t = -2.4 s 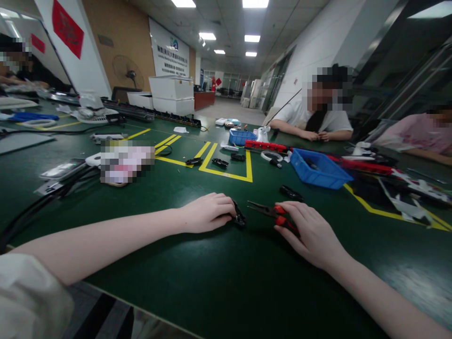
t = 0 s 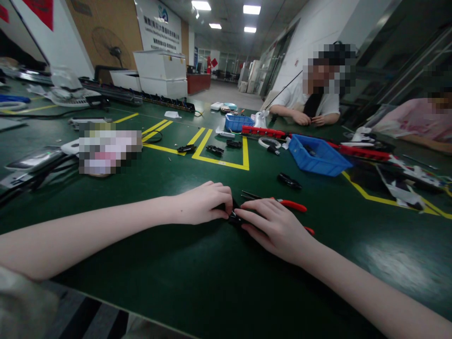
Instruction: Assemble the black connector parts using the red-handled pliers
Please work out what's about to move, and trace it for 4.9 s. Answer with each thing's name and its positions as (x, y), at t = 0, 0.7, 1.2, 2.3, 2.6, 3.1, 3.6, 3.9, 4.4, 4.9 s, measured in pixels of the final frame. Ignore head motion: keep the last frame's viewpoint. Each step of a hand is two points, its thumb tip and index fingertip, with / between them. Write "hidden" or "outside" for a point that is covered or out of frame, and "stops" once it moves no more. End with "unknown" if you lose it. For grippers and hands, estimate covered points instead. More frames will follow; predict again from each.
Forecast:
black plastic connector: (234, 215) (234, 211) (233, 214) (235, 225) (236, 226) (236, 230) (236, 229) (237, 231) (236, 234) (235, 236)
left hand: (226, 215)/(227, 215) (228, 210)/(230, 212) (232, 220)/(242, 205) (228, 231)/(244, 213) (227, 218)/(242, 207) (240, 252)/(239, 230) (230, 236)/(240, 223) (232, 237)/(240, 224) (233, 239)/(245, 232) (234, 245)/(238, 236)
right hand: (246, 224)/(234, 213) (239, 217)/(235, 217) (242, 214)/(236, 214) (250, 217)/(243, 221) (247, 221)/(242, 225) (248, 228)/(247, 235) (252, 228)/(248, 237) (254, 230)/(251, 236) (256, 234)/(253, 244) (252, 236)/(249, 243)

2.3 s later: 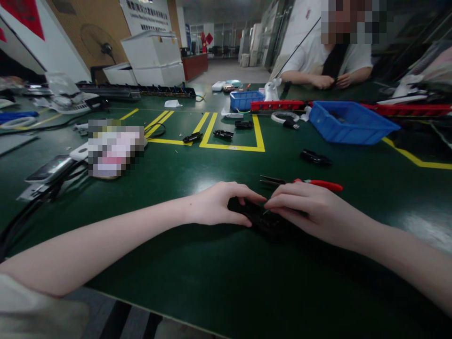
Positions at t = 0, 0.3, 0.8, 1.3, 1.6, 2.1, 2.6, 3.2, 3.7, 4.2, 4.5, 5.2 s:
black plastic connector: (258, 217) (260, 218) (261, 222) (261, 221) (263, 223) (261, 226) (261, 229) (261, 229) (260, 229) (253, 224) (251, 213) (253, 212)
left hand: (251, 224)/(268, 202) (248, 210)/(264, 195) (269, 247)/(265, 222) (255, 229)/(265, 214) (257, 230)/(264, 215) (259, 233)/(272, 223) (261, 239)/(264, 229) (260, 239)/(263, 227) (261, 239)/(263, 228) (261, 239)/(256, 224) (259, 233)/(251, 213) (253, 232)/(253, 216)
right hand: (277, 206)/(268, 212) (273, 211)/(267, 216) (275, 219)/(275, 226) (281, 219)/(276, 229) (284, 221)/(280, 228) (286, 226)/(283, 237) (282, 228)/(279, 235) (282, 227)/(281, 235) (279, 231)/(278, 239) (272, 225)/(270, 230) (266, 211)/(264, 215) (266, 212)/(260, 214)

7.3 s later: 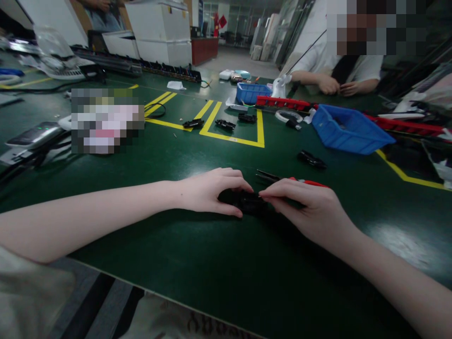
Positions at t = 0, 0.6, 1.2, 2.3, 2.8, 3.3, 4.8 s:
red-handled pliers: (291, 182) (291, 182) (291, 182) (293, 186) (297, 182) (300, 195) (296, 202)
black plastic connector: (246, 202) (240, 201) (239, 200) (241, 215) (240, 208) (244, 204) (241, 196)
left hand: (242, 216)/(253, 195) (244, 223)/(254, 200) (244, 224)/(251, 201) (243, 242)/(257, 204) (245, 226)/(249, 206) (242, 209)/(251, 198) (244, 211)/(246, 193)
right hand: (269, 198)/(259, 198) (259, 203)/(251, 190) (256, 205)/(248, 193) (293, 197)/(290, 176) (295, 195)/(293, 179) (299, 206)/(300, 185) (291, 211)/(293, 190)

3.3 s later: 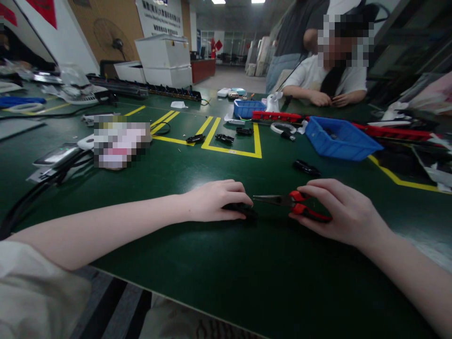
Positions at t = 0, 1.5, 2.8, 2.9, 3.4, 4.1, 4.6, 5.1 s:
black plastic connector: (244, 212) (240, 204) (240, 204) (240, 204) (240, 204) (245, 205) (246, 207) (241, 201)
right hand: (295, 212)/(294, 192) (288, 217)/(288, 197) (296, 221)/(290, 206) (298, 221)/(291, 207) (296, 219)/(289, 205) (301, 220)/(296, 208) (297, 221)/(293, 203) (288, 220)/(288, 204)

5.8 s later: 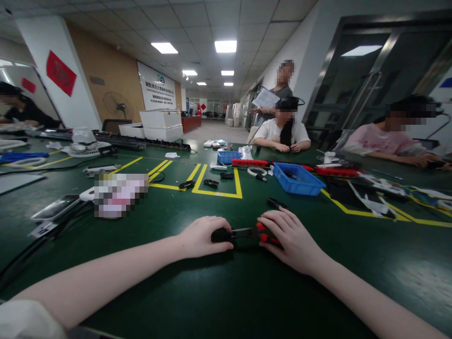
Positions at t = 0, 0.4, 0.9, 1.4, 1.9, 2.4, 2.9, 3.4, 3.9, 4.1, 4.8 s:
right hand: (262, 240)/(257, 220) (261, 242)/(260, 225) (261, 244)/(260, 229) (262, 245)/(260, 229) (262, 247)/(258, 232) (267, 246)/(260, 233) (267, 246)/(259, 233) (268, 248)/(263, 237) stops

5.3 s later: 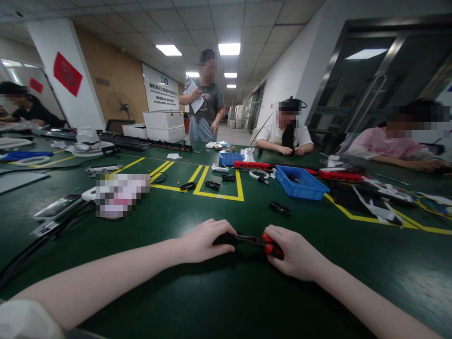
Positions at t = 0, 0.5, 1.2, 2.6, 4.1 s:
left hand: (233, 251)/(235, 239) (234, 251)/(236, 239) (233, 250)/(236, 239) (235, 256)/(236, 241) (234, 262)/(239, 246)
right hand: (268, 254)/(264, 245) (269, 254)/(264, 243) (268, 254)/(264, 244) (273, 244)/(260, 224) (271, 245)/(262, 237)

